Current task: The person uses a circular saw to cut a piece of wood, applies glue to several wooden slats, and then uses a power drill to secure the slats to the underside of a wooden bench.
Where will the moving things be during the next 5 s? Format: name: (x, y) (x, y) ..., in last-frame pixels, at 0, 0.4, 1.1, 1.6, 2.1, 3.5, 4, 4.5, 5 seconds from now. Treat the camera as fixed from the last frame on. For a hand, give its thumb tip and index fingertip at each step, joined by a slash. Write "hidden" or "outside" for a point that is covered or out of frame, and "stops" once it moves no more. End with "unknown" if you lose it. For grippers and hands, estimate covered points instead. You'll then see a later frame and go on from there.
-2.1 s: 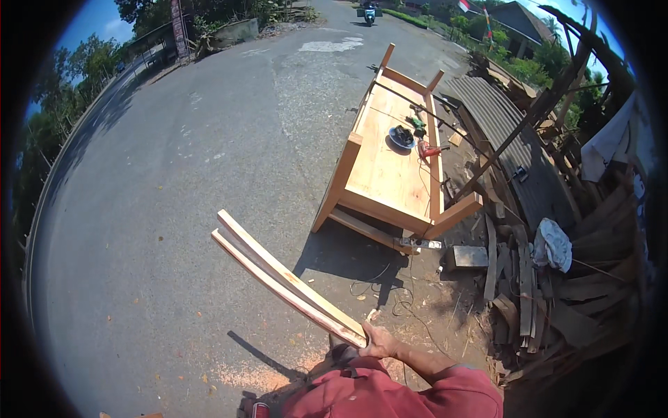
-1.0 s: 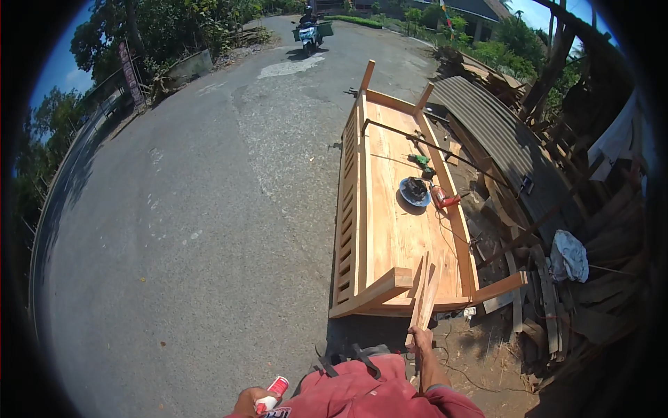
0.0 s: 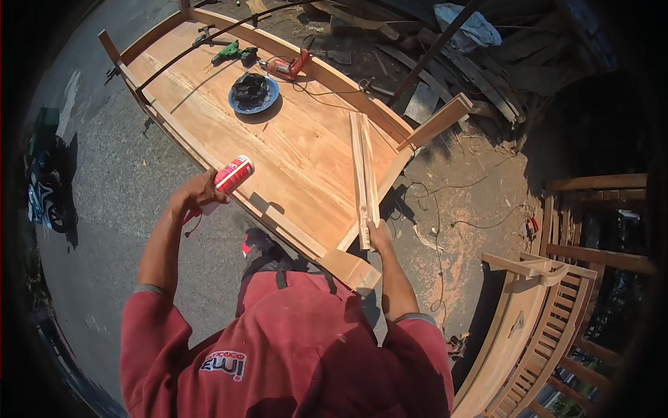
long wooden slat: (360, 180) (356, 173) (360, 152) (198, 125) (131, 219) (248, 206) stops
red and white glue bottle: (224, 183) (245, 153) (259, 151) (254, 141) (254, 141) outside outside outside outside
left hand: (228, 204)/(218, 181) (237, 170)/(240, 147) (251, 162)/(261, 156) (185, 142)/(218, 121) (134, 221)/(139, 222) (203, 235)/(226, 241) stops
right hand: (370, 220)/(377, 226) (367, 237)/(381, 229) (382, 217)/(380, 221) (260, 185)/(266, 182) (262, 166)/(258, 161) outside outside outside outside

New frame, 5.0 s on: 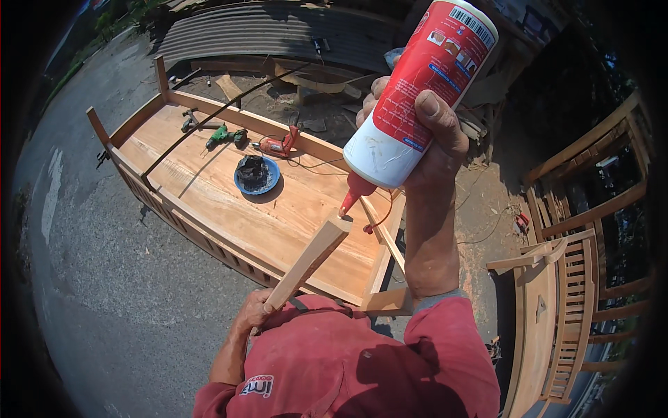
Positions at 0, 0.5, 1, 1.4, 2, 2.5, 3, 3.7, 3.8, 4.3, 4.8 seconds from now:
long wooden slat: (296, 274) (294, 273) (292, 270) (272, 253) (283, 234) (285, 240) (289, 239) (287, 239) (286, 239) (285, 244) (278, 234)
red and white glue bottle: (420, 96) (412, 97) (409, 98) (409, 96) (422, 90) (403, 97) (379, 136) (362, 147) (360, 157) (339, 165) (312, 195)
left hand: (271, 307)/(283, 308) (270, 307)/(280, 306) (264, 304)/(280, 305) (254, 296)/(274, 300) (247, 274)/(284, 294) (251, 275)/(288, 294) (257, 267)/(293, 280) (260, 251)/(296, 263) (261, 250)/(297, 262) (269, 235)/(296, 256) (268, 214)/(291, 236)
right hand: (431, 102)/(392, 72) (419, 102)/(391, 73) (422, 94)/(390, 74) (428, 92)/(399, 70) (401, 94)/(414, 65) (368, 112)/(410, 82) (348, 146)/(393, 111) (316, 178)/(352, 139) (314, 192)/(347, 146) (299, 198)/(330, 157) (285, 217)/(305, 181)

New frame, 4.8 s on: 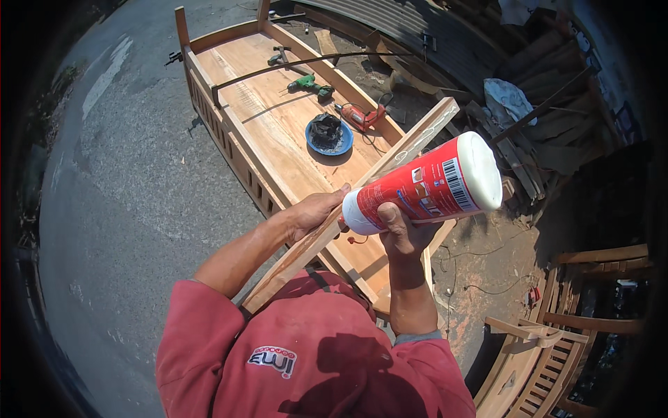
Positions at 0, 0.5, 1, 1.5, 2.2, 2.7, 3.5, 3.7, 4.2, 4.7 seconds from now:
long wooden slat: (350, 206) (354, 196) (356, 180) (351, 161) (341, 163) (334, 162) (321, 158) (321, 158) (323, 161) (330, 165)
red and white glue bottle: (420, 189) (414, 195) (407, 197) (409, 215) (428, 210) (414, 227) (424, 231) (425, 222) (485, 263) (493, 279)
left hand: (349, 182)/(361, 213) (361, 163)/(378, 185) (366, 130)/(388, 152) (354, 103)/(382, 125) (338, 94)/(370, 116) (326, 93)/(356, 111) (304, 95)/(336, 108) (303, 98)/(334, 110) (295, 110)/(324, 123) (291, 121)/(311, 124)
right hand: (391, 199)/(421, 172) (390, 209)/(416, 169) (395, 198)/(411, 163) (395, 218)/(422, 166) (405, 218)/(428, 164) (404, 231)/(418, 174) (412, 240)/(420, 185) (412, 235)/(418, 182) (477, 307)/(512, 216) (457, 313)/(525, 241)

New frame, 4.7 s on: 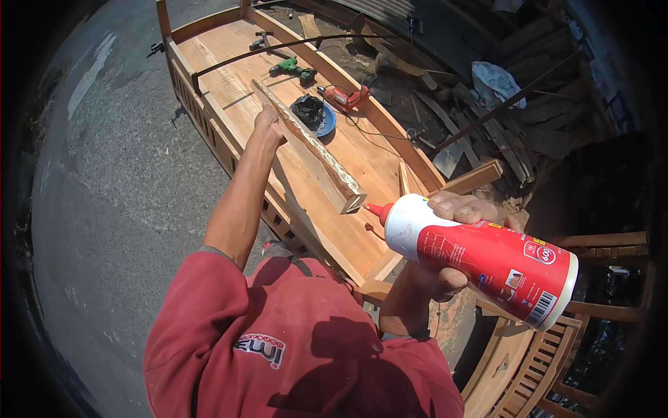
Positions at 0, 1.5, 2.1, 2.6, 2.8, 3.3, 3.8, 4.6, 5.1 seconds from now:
long wooden slat: (305, 144) (331, 158) (327, 140) (309, 113) (307, 111) (304, 96) (304, 93) (309, 87) (298, 97)
red and white glue bottle: (478, 256) (396, 226) (401, 241) (397, 233) stops
red corded drill: (344, 98) (344, 98) (344, 98) (344, 98) (344, 98) (332, 93) (353, 135) (382, 186) (382, 186)
left hand: (263, 102)/(285, 103) (341, 160)/(333, 154) (336, 143)/(329, 138) (322, 122)/(319, 115) (315, 125)/(314, 116) (298, 111)/(296, 99) (297, 110)/(301, 94) (293, 101)/(299, 90) (299, 108)/(306, 97)
right hand: (438, 295)/(514, 213) (384, 239)/(387, 231) (388, 244)/(396, 243) (340, 188)/(356, 179) (328, 147)/(346, 147) (336, 110)/(347, 98) (349, 142)/(363, 131) (337, 116)/(341, 109) (296, 194)/(291, 183)

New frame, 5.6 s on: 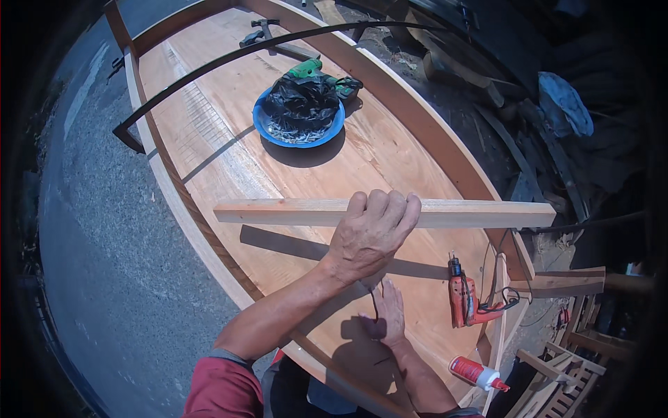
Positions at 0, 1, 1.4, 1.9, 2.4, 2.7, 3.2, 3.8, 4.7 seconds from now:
long wooden slat: (384, 213) (394, 225) (378, 253) (378, 253) (378, 253) (385, 255) (381, 258) (377, 261) (382, 255)
left hand: (398, 225)/(410, 198) (380, 225)/(372, 217) (270, 230)/(257, 210) (230, 202)/(231, 199) (219, 208)/(221, 206) (216, 213)/(219, 211) (220, 207)/(218, 208) (217, 208)/(215, 210) (232, 227)/(228, 231)
right hand: (359, 314)/(368, 289) (356, 306)/(367, 284) (370, 300)/(384, 279) (261, 244)/(267, 210) (417, 242)/(448, 242) (396, 209)/(424, 204) (362, 277)/(392, 258) (355, 264)/(387, 246) (360, 258)/(387, 246)

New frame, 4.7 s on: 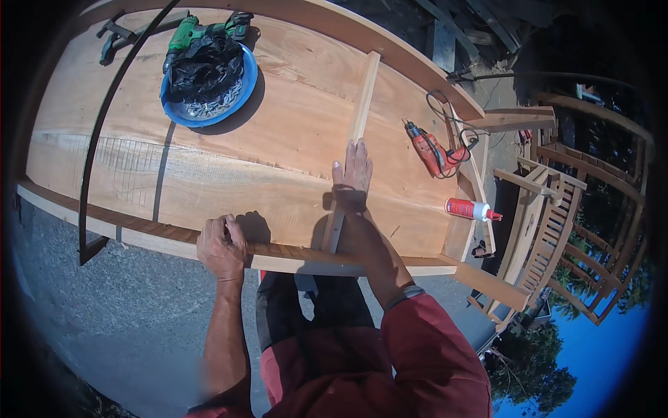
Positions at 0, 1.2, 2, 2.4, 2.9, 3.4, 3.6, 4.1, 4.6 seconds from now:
long wooden slat: (353, 152) (338, 149) (323, 152) (329, 143) (340, 158) (354, 147) stops
green cordless drill: (196, 31) (196, 31) (196, 31) (196, 31) (196, 31) (196, 31) (196, 31) (196, 31) (211, 33)
left hand: (230, 216)/(228, 221) (344, 181)/(326, 159) (331, 184)/(318, 165) (332, 186)/(321, 164) (343, 187)/(331, 164) (288, 173)/(268, 153) (180, 210)/(167, 200) (175, 210)/(171, 205) (188, 207)/(183, 210)
right hand: (337, 164)/(354, 142) (410, 264)/(414, 255) (423, 265)/(420, 258) (423, 242)/(429, 229) (374, 205)/(368, 186) (367, 216)/(367, 201) (308, 154)/(309, 140) (353, 141)/(360, 133) (223, 19)/(227, 12)

